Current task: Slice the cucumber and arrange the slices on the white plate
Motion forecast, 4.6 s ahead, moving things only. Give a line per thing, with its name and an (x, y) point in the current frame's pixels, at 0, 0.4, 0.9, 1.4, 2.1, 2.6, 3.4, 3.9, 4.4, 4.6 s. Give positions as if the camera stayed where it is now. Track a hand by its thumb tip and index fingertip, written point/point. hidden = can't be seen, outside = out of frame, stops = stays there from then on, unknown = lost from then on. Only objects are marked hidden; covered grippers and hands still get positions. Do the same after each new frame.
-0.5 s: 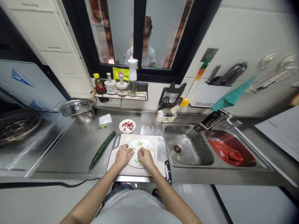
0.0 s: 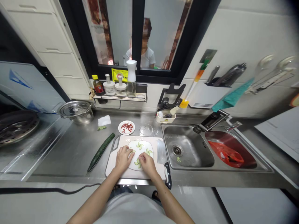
small red chili piece: hidden hidden hidden hidden (122, 127) (136, 137) (140, 146) stops
left hand: (133, 153)/(133, 151) (127, 138)/(127, 138) (123, 129)/(124, 127) (124, 129)/(124, 128) (122, 128)/(123, 128) (136, 138)/(135, 137) (141, 147)/(140, 146) (134, 143)/(135, 142) (138, 143)/(138, 143) (139, 143)/(138, 143)
right hand: (141, 156)/(139, 158) (144, 157)/(142, 160) (145, 156)/(144, 159) (147, 156)/(145, 159) (144, 153)/(143, 156) (144, 146)/(142, 148) (142, 146)/(141, 149) (142, 145)/(142, 146) stops

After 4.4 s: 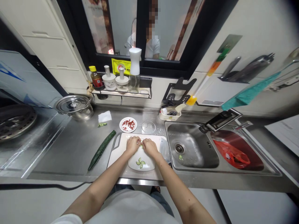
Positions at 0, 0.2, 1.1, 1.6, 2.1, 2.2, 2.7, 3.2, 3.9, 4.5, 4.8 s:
small red chili piece: hidden hidden hidden hidden hidden hidden hidden hidden (127, 127) (138, 134) (141, 140)
left hand: (140, 142)/(140, 142) (141, 142)/(140, 142) (141, 143)/(140, 142) (141, 143)/(140, 142) (138, 140)/(139, 139) (134, 137)/(135, 136) (122, 126)/(122, 126) (124, 126)/(122, 127) (127, 126)/(127, 126) (137, 134)/(137, 134) (139, 140)/(140, 140)

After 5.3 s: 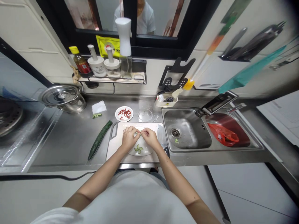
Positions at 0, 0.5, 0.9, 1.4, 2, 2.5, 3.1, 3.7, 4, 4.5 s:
small red chili piece: (141, 133) (142, 133) (149, 137) stops
left hand: (139, 132)/(139, 133) (140, 134)/(140, 133) (142, 136)/(142, 136) (147, 136)/(146, 136) (147, 136)/(147, 137) (147, 136)/(147, 137) (125, 118)/(126, 117) (128, 114)/(128, 113) (128, 114)/(129, 113) (129, 114)/(128, 116)
right hand: (142, 132)/(142, 133) (144, 133)/(144, 135) (151, 136)/(150, 138) (150, 137)/(150, 139) (150, 137)/(150, 138) (150, 137)/(149, 137) (152, 139)/(149, 139) (155, 141)/(152, 142) stops

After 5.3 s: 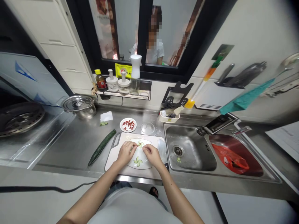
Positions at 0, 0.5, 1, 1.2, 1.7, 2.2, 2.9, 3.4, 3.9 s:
small red chili piece: (137, 146) (139, 151) (139, 153) (140, 154) (137, 161) stops
left hand: (136, 146)/(137, 147) (138, 151)/(138, 152) (138, 154)/(138, 155) (137, 155)/(138, 155) (135, 157)/(135, 157) (136, 159)/(136, 159) stops
right hand: (144, 148)/(143, 149) (141, 149)/(140, 151) (140, 152)/(140, 154) (141, 154)/(140, 156) (139, 159)/(139, 162) stops

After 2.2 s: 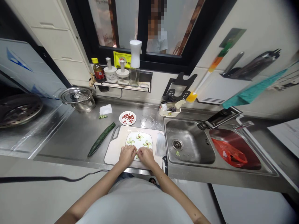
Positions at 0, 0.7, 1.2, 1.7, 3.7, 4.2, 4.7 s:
small red chili piece: hidden hidden hidden hidden hidden (130, 120) (135, 131)
left hand: (136, 151)/(136, 152) (135, 151)/(135, 151) (137, 152)/(136, 152) (136, 151)/(136, 152) (133, 119)/(133, 118) (130, 120)/(131, 120) (134, 131)/(134, 132)
right hand: (138, 152)/(139, 154) (140, 151)/(139, 152) (139, 151)/(139, 153) (139, 151)/(140, 153) (148, 149)/(146, 153) (146, 148)/(144, 150) (143, 142)/(141, 140)

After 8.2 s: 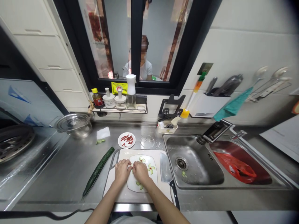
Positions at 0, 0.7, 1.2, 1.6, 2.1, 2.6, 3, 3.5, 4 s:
left hand: (130, 166)/(130, 165) (130, 166)/(130, 166) (130, 166)/(130, 166) (130, 165)/(130, 165) (128, 174)/(124, 168) (125, 179)/(124, 174) (128, 182)/(129, 176) (132, 182)/(130, 177) (132, 176)/(130, 170)
right hand: (135, 166)/(133, 168) (135, 167)/(133, 167) (135, 167)/(134, 168) (146, 166)/(143, 167) (161, 181)/(160, 175) (155, 183)/(155, 178) (154, 182)/(154, 178) (155, 181)/(156, 180) (158, 175)/(159, 173)

